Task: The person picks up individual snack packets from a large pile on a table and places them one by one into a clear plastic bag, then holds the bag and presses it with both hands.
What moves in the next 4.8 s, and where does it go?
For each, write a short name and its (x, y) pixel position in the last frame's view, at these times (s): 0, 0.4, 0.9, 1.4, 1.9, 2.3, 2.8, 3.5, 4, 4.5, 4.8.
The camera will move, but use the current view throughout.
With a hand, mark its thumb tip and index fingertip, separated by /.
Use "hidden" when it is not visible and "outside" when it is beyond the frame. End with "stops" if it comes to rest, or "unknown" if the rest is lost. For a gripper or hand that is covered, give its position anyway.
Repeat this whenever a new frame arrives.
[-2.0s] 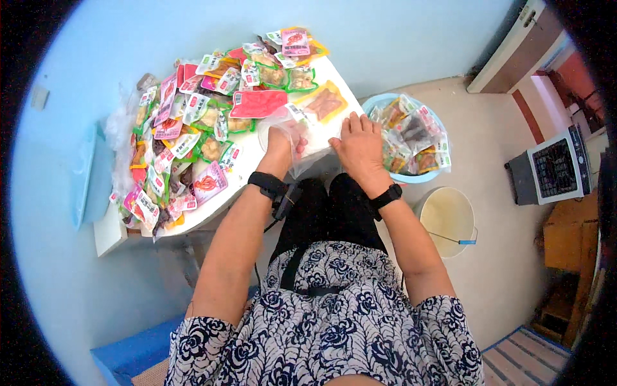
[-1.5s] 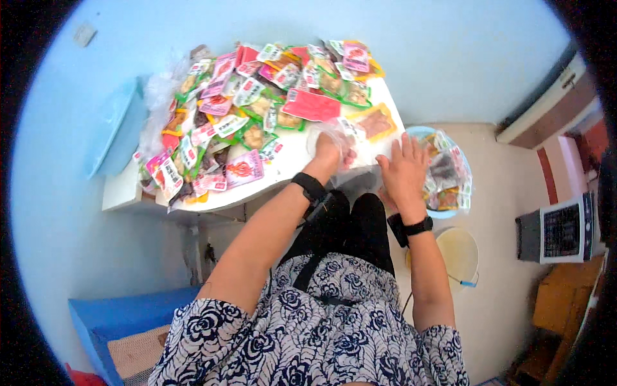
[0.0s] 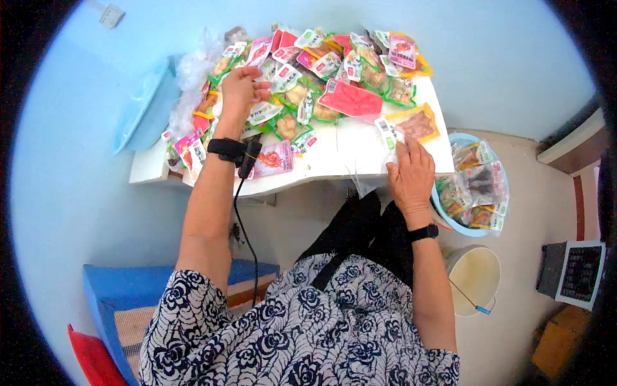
clear plastic zip bag: (386, 145) (386, 145) (386, 145) (386, 145) (390, 149) (395, 145) (401, 143) (396, 142) (399, 141) stops
yellow-edged meat snack packet: (321, 46) (321, 46) (327, 45) (309, 43) (318, 150) (318, 154) (326, 161) (327, 159) (335, 159) (340, 165) (321, 163)
left hand: (252, 78)/(258, 72) (287, 50)/(287, 49) (308, 43)/(294, 38) (279, 62)/(277, 54) (302, 158)/(303, 144) (306, 155)/(306, 145) (300, 167)/(305, 152) (306, 171)/(294, 164) (314, 170)/(313, 159) (323, 167)/(321, 160) (308, 170)/(305, 150)
right hand: (390, 165)/(402, 143) (388, 167)/(402, 143) (385, 167)/(400, 145) (388, 163)/(402, 143) (383, 171)/(395, 156) (366, 177)/(375, 175) (383, 163)/(388, 159) (384, 162)/(386, 163) (380, 165)/(382, 164) (372, 160)/(375, 162) (379, 160)/(380, 158)

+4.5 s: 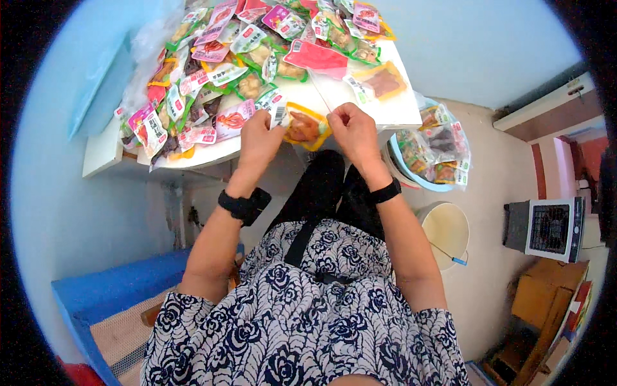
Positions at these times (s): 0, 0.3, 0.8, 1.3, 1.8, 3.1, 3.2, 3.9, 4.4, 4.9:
clear plastic zip bag: (362, 94) (366, 92) (370, 93) (372, 94) (370, 94) (371, 97) (374, 96) (381, 100) (387, 102) (387, 100)
yellow-edged snack packet: (376, 82) (376, 82) (377, 83) (377, 83) (376, 84) (379, 84) (379, 83) (384, 87) (388, 85) (390, 84)
yellow-edged meat snack packet: (297, 124) (278, 119) (292, 116) (302, 110) (299, 116) (344, 111) (345, 105) (368, 116) (381, 111) (379, 108)
left hand: (277, 128)/(275, 121) (263, 130)/(258, 110) (278, 128)/(275, 112) (286, 122)/(287, 104) (285, 124)/(285, 108) (326, 124)/(331, 111) (332, 118)/(334, 102) (355, 119)/(358, 102) (361, 120)/(367, 110) (356, 121)/(356, 117)
right hand: (333, 115)/(336, 118) (341, 114)/(341, 113) (346, 110)/(346, 114) (339, 118)/(346, 118) (344, 115)/(348, 114) (338, 120)/(341, 115) (340, 122)/(344, 118) (362, 125)/(365, 120) (358, 129)/(358, 121) (358, 133)/(359, 124)

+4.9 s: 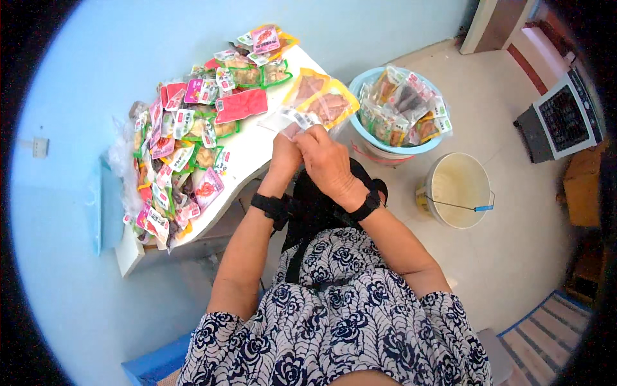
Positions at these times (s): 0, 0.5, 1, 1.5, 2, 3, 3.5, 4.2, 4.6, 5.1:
clear plastic zip bag: (310, 104) (304, 103) (299, 110) (301, 111) (303, 110) (324, 100) (375, 192) stops
yellow-edged snack packet: (303, 91) (307, 83) (302, 87) (297, 87) (297, 84) (271, 103) (260, 91) stops
yellow-edged meat snack packet: (322, 110) (317, 104) (311, 114) (303, 111) (302, 113) (272, 129) (263, 105) stops
green-edged snack packet: (240, 76) (240, 76) (240, 76) (240, 76) (240, 76) (240, 76) (240, 76) (240, 76) (240, 76) (241, 98)
left hand: (308, 134)/(308, 130) (292, 121)/(291, 116) (291, 127)/(286, 117) (286, 113)/(284, 102) (285, 117)/(285, 99) (288, 135)/(295, 121) (275, 169)/(267, 157) (276, 285)/(271, 281) (276, 237)/(270, 230) (240, 108)/(220, 104)
right hand: (304, 147)/(300, 140) (288, 132)/(284, 123) (312, 125)/(322, 107) (311, 127)/(316, 113) (311, 128)/(314, 114) (330, 118)/(317, 104) (333, 113)/(322, 99) (351, 222)/(336, 196) (342, 174)/(331, 148) (338, 162)/(331, 131)

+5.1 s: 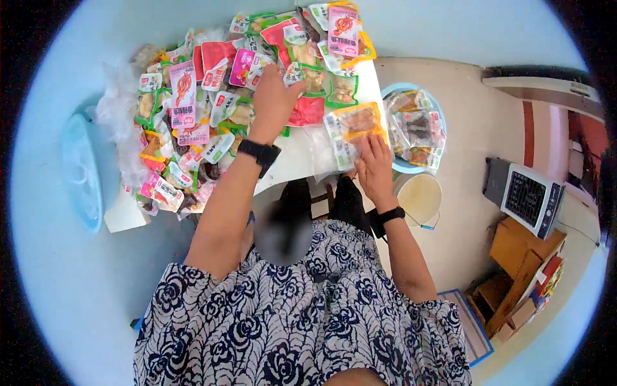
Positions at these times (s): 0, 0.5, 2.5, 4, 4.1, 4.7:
clear plastic zip bag: (347, 138) (347, 138) (346, 130) (350, 124) (349, 123) (335, 129)
yellow-edged snack packet: (354, 120) (354, 120) (354, 120) (350, 110) (348, 110) (341, 113)
green-edged snack packet: (307, 79) (300, 84) (283, 152) (352, 134) (356, 134) (355, 139)
left hand: (300, 85)/(278, 68) (291, 89)/(289, 81) (277, 157)/(276, 149) (328, 137)/(336, 138) (326, 135)/(335, 137) (331, 150)/(335, 148)
right hand: (358, 161)/(364, 138) (355, 152)/(361, 136) (320, 145)/(326, 140) (314, 147)/(311, 135) (313, 146)/(311, 134) (341, 142)/(341, 129)

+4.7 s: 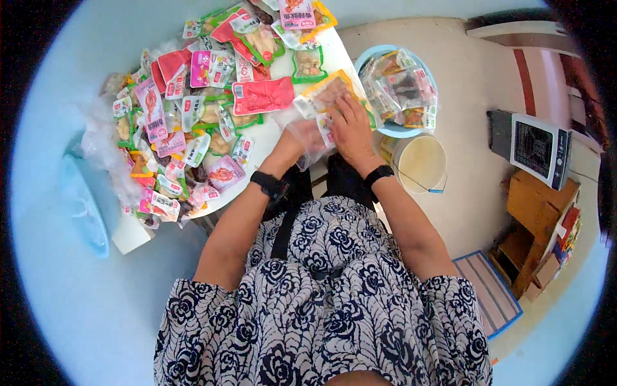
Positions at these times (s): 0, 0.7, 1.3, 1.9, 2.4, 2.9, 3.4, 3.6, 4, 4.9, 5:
clear plastic zip bag: (320, 116) (321, 116) (321, 116) (321, 116) (325, 112) (332, 108) (333, 108) (330, 108) (330, 109) (330, 104) (329, 103)
yellow-edged snack packet: (324, 95) (324, 92) (324, 92) (324, 92) (324, 92) (324, 92) (324, 92) (325, 94) (325, 96) (338, 83) (338, 81)
green-edged snack packet: (308, 62) (295, 64) (287, 91) (292, 101) (228, 151) (240, 161) (260, 152) (268, 145) (265, 142) (313, 103) (315, 101)
left hand: (323, 132)/(328, 129) (297, 75)/(275, 72) (282, 100)/(275, 105) (281, 105)/(280, 91) (226, 152)/(222, 142) (242, 159)/(237, 152) (260, 151)/(255, 137) (269, 143)/(266, 132) (269, 136)/(264, 131) (301, 114)/(303, 104) (303, 111)/(307, 103)
right hand: (333, 122)/(332, 108) (319, 135)/(318, 114) (311, 125)/(308, 90) (322, 95)/(311, 91) (290, 144)/(305, 125) (296, 136)/(305, 126) (308, 121)/(310, 118) (307, 120)/(308, 117) (305, 123)/(306, 120) (303, 131)/(302, 126) (303, 131)/(303, 127)

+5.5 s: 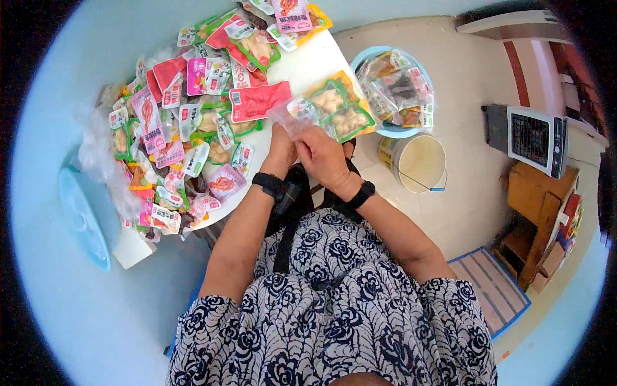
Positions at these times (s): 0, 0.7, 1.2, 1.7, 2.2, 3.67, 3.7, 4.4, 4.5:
clear plastic zip bag: (324, 114) (319, 116) (320, 116) (318, 111) (317, 107) (311, 209) (310, 210) (313, 213) (317, 212)
green-edged snack packet: (320, 102) (324, 98) (324, 96) (325, 93) (321, 89) hidden hidden hidden hidden
left hand: (298, 113)/(302, 110) (309, 115)/(306, 121) (308, 107)/(296, 108) (296, 109)/(296, 99) (262, 122)/(260, 104) (241, 184)/(238, 178) (239, 186)/(236, 179) (232, 194)/(236, 184) (234, 195)/(239, 185)
right hand: (299, 144)/(297, 138) (324, 128)/(363, 87) (321, 130)/(357, 92) (312, 168)/(304, 143) (305, 150)/(296, 133) (382, 170)/(374, 154) (383, 171)/(375, 154) (389, 167)/(379, 159) (394, 169)/(385, 162)

